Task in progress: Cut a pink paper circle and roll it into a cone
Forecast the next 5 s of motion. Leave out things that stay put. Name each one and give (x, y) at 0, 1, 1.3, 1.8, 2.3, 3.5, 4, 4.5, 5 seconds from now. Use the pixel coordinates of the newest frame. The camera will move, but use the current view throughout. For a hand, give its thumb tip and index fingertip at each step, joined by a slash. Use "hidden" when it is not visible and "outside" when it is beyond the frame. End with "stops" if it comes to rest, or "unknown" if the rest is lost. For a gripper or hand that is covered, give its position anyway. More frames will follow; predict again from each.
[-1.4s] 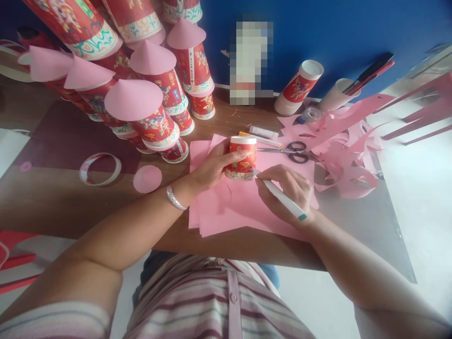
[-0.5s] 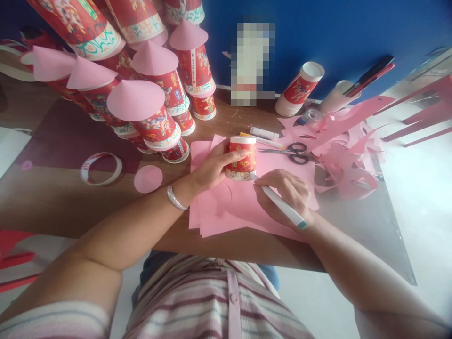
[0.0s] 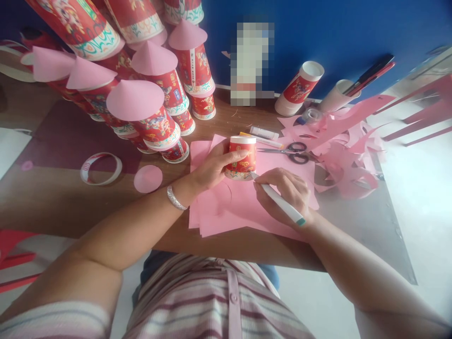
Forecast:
right hand: (263, 178)/(259, 187) (259, 181)/(255, 191) (256, 182)/(252, 188) (259, 180)/(254, 186) (256, 180)/(253, 187) (258, 185)/(255, 193) stops

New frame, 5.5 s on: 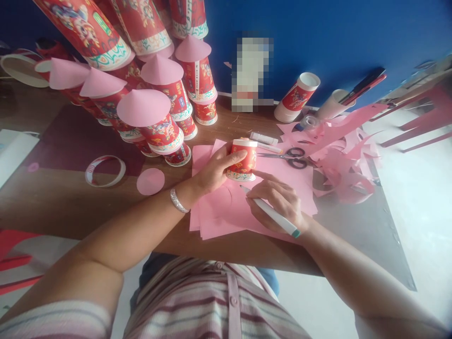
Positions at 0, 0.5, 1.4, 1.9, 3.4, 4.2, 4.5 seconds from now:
left hand: (248, 152)/(249, 149) (250, 156)/(247, 151) (254, 161)/(245, 147) (255, 161)/(245, 146) (249, 155)/(248, 151) stops
right hand: (250, 196)/(248, 204) (256, 190)/(253, 195) (254, 189)/(250, 192) (254, 188)/(251, 192) (259, 185)/(255, 193) (256, 187)/(251, 192) (255, 186)/(250, 192)

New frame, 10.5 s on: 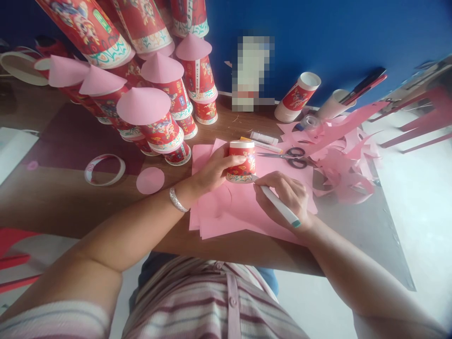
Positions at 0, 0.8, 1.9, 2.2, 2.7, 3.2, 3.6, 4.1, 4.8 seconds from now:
white marker with green end: (278, 203) (277, 210) (275, 209) (280, 213) (274, 213) (271, 214) (269, 215) (275, 209) (274, 207)
right hand: (263, 181)/(258, 188) (259, 186)/(255, 195) (257, 187)/(252, 193) (260, 187)/(257, 194) (254, 193)/(252, 202) (249, 198)/(248, 204) (247, 198)/(246, 205) (254, 187)/(252, 194) (256, 186)/(252, 193)

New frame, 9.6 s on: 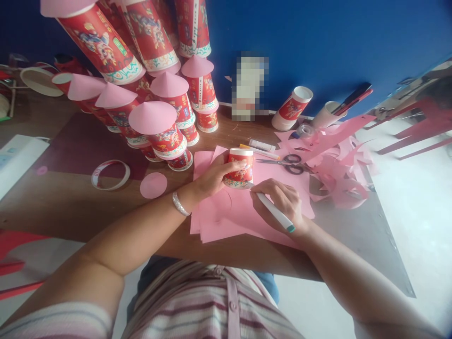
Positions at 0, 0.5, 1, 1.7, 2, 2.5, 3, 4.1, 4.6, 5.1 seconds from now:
right hand: (258, 190)/(253, 196) (260, 190)/(256, 196) (257, 190)/(253, 197) (258, 189)/(254, 196) (257, 190)/(254, 197) (256, 190)/(252, 197) (260, 187)/(255, 193) (248, 201)/(245, 207) (257, 193)/(254, 198) (258, 190)/(255, 197)

